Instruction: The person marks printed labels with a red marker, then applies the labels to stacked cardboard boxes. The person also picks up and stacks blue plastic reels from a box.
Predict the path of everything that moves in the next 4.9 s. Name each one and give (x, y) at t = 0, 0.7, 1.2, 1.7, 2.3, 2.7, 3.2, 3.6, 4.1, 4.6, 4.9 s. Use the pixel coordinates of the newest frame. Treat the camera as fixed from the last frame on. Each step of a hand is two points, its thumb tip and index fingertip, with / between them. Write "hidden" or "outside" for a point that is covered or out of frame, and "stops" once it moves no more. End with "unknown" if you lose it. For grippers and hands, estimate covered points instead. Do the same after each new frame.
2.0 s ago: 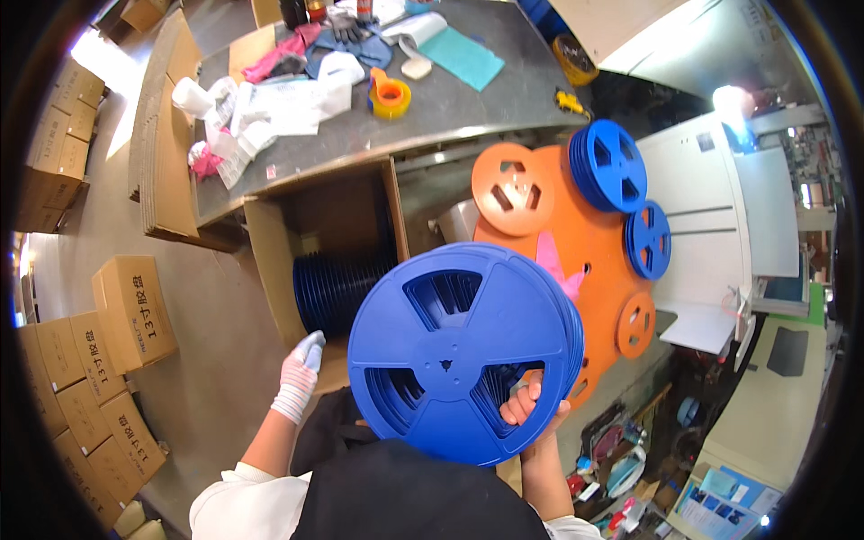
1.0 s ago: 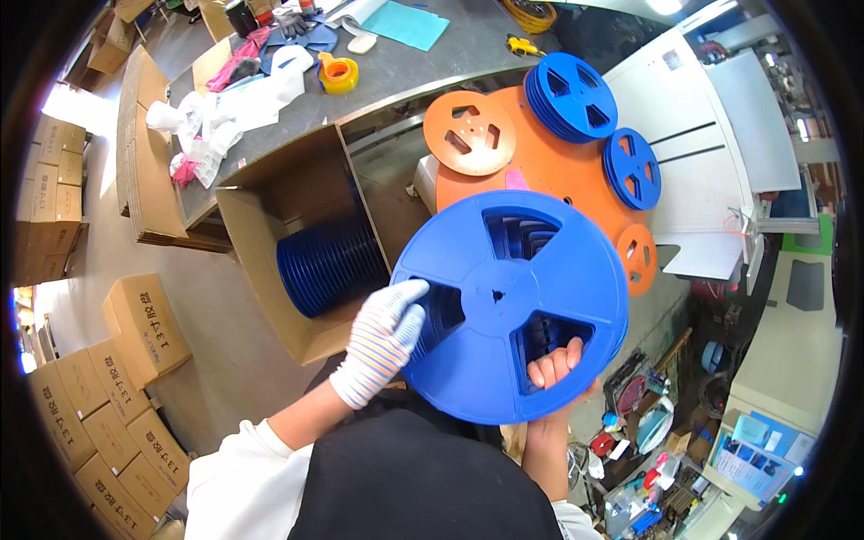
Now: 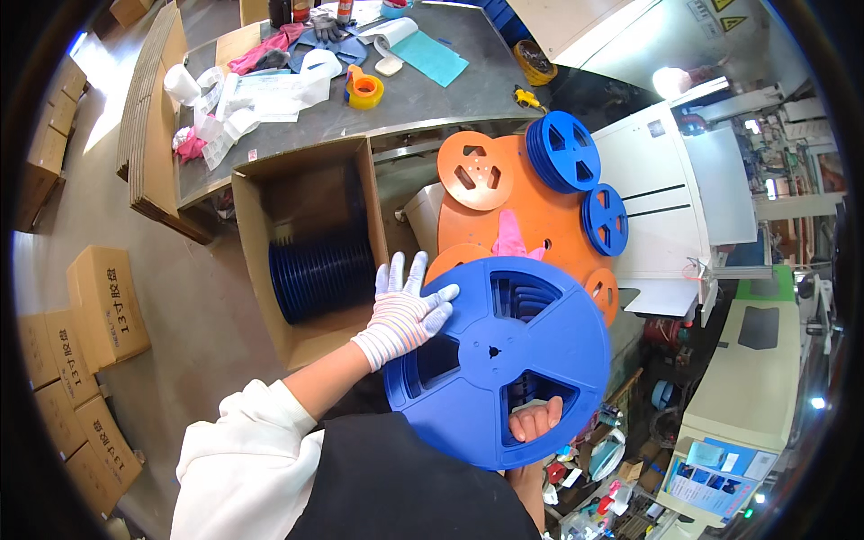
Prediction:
stack of blue plastic reels: (495, 356) (503, 371) (511, 348) (511, 330) (488, 345) (523, 349) (506, 340) (491, 333) (496, 342) (504, 348) (493, 336)
small bunch of blue plastic reels: hidden hidden hidden (434, 304) (316, 271) (362, 287) (449, 318) (451, 327) (448, 335) (465, 324) (455, 302)
left hand: (452, 323)/(459, 297) (470, 411)/(493, 395) (385, 300)/(396, 285) (429, 330)/(413, 288) (283, 299)/(353, 280) (316, 313)/(400, 304) (384, 317)/(397, 295) (476, 342)/(472, 293) (474, 335)/(466, 318) (335, 266)/(375, 282) (331, 262)/(363, 263)
right hand: (576, 434)/(553, 425) (571, 447)/(550, 441) (587, 427)/(565, 415) (509, 380)/(493, 355) (563, 411)/(542, 391) (553, 401)/(523, 365) (524, 426)/(514, 404) (525, 437)/(507, 405) (523, 441)/(507, 414) (543, 425)/(533, 394) (548, 392)/(535, 354)

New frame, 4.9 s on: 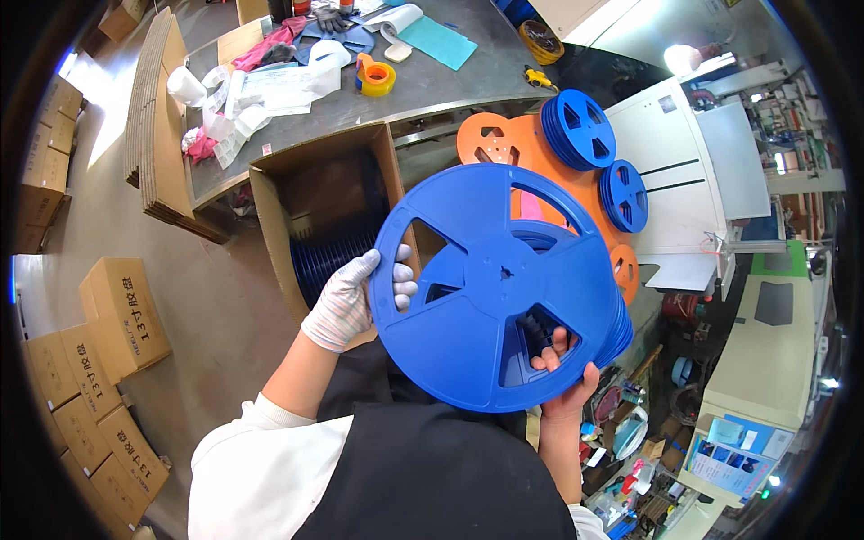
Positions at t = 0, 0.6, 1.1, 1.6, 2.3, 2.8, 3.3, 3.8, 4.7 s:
stack of blue plastic reels: (533, 313) (556, 315) (550, 301) (571, 314) (554, 313) (528, 290) (514, 301) (523, 312) (523, 327)
small bunch of blue plastic reels: (497, 281) (293, 231) (345, 218) (479, 226) (457, 234) (383, 225) (419, 244) (371, 216) (373, 219)
left hand: (368, 247)/(400, 247) (309, 252)/(313, 251) (406, 300)/(402, 267) (524, 339)/(530, 278) (505, 319)/(504, 255) (445, 322)/(452, 274) (410, 290)/(421, 279) (254, 291)/(278, 261) (275, 290)/(295, 250)
right hand: (590, 366)/(575, 328) (639, 404)/(630, 384) (637, 389)/(621, 362) (603, 409)/(577, 386) (607, 398)/(581, 383) (610, 342)/(584, 322) (559, 329)/(538, 303) (597, 359)/(584, 339) (605, 379)/(586, 370)

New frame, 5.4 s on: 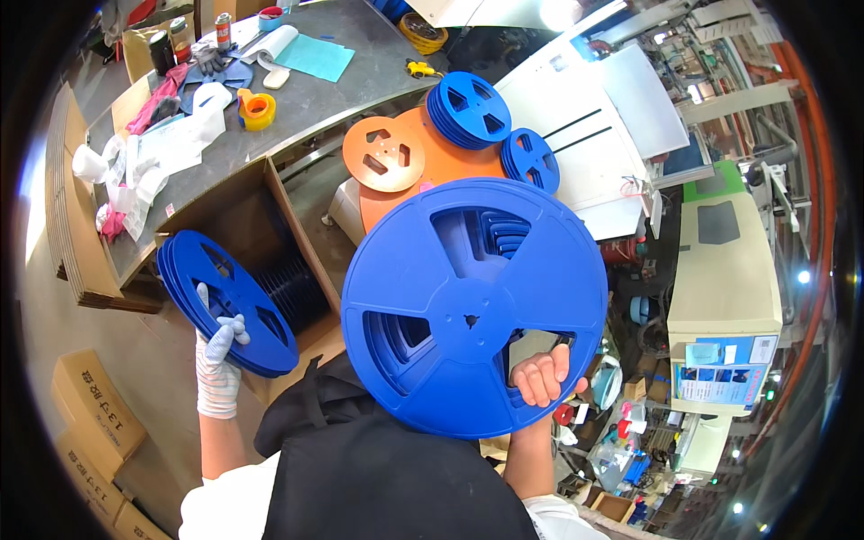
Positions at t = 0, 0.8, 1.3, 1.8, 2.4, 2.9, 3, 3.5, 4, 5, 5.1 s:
stack of blue plastic reels: (473, 313) (448, 295) (444, 305) (450, 317) (445, 316) (461, 306) (472, 304) (458, 284) (449, 296) (452, 316) (459, 310)
small bunch of blue plastic reels: (227, 302) (320, 279) (327, 274) (289, 265) (283, 271) (223, 293) (216, 288) (246, 283) (370, 286) (260, 269) (250, 269)
left hand: (231, 327)/(218, 292) (391, 375)/(389, 330) (318, 334)/(323, 307) (176, 341)/(198, 307) (185, 345)/(202, 308) (230, 326)/(232, 307) (242, 332)/(238, 309) (273, 332)/(272, 303) (404, 362)/(402, 327) (163, 364)/(171, 320) (163, 369)/(170, 320)
right hand: (588, 381)/(563, 378) (486, 328)/(456, 313) (489, 334)/(463, 313) (520, 329)/(499, 318) (513, 334)/(493, 320) (567, 361)/(541, 358) (583, 366)/(555, 367) (575, 332)/(546, 328) (430, 329)/(412, 303) (535, 334)/(517, 334) (556, 343)/(534, 347)

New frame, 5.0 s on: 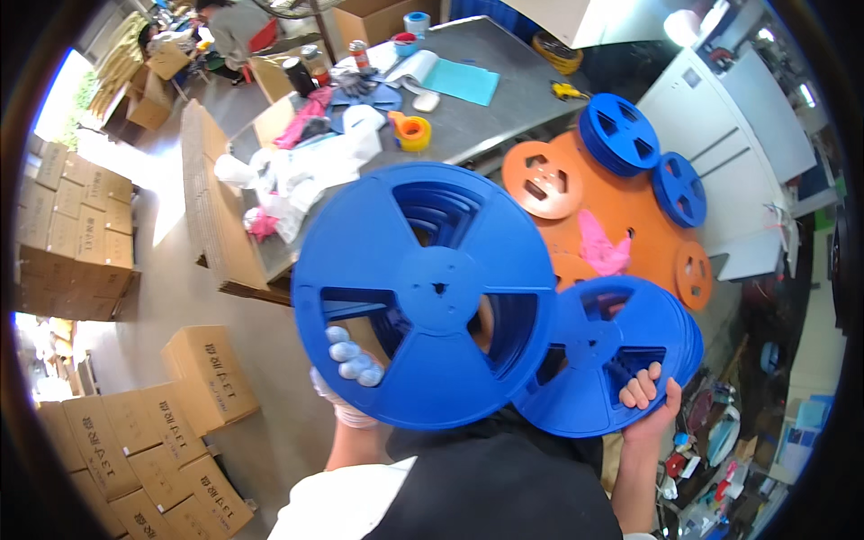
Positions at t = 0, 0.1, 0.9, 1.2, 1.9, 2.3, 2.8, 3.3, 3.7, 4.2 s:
stack of blue plastic reels: (601, 351) (608, 346) (627, 339) (642, 337) (638, 341) (630, 331) (600, 336) (610, 358) (603, 362) (579, 360)
small bunch of blue plastic reels: (427, 293) (418, 292) (416, 318) (415, 322) (417, 323) (434, 310) (535, 331) (439, 340) (430, 336) (398, 307)
left hand: (314, 364)/(331, 329) (314, 370)/(331, 329) (356, 379)/(372, 370) (302, 386)/(323, 380) (356, 379)/(378, 368) (456, 376)/(466, 354) (562, 395)/(569, 364) (372, 373)/(379, 357) (334, 393)/(345, 379) (321, 350)/(329, 334)
right hand: (672, 378)/(656, 376) (689, 389)/(669, 391) (728, 400)/(699, 411) (731, 393)/(705, 401) (726, 396)/(703, 401) (710, 385)/(679, 384) (584, 359)/(569, 327) (658, 365)/(646, 352) (659, 366)/(646, 357) (634, 370)/(621, 360)

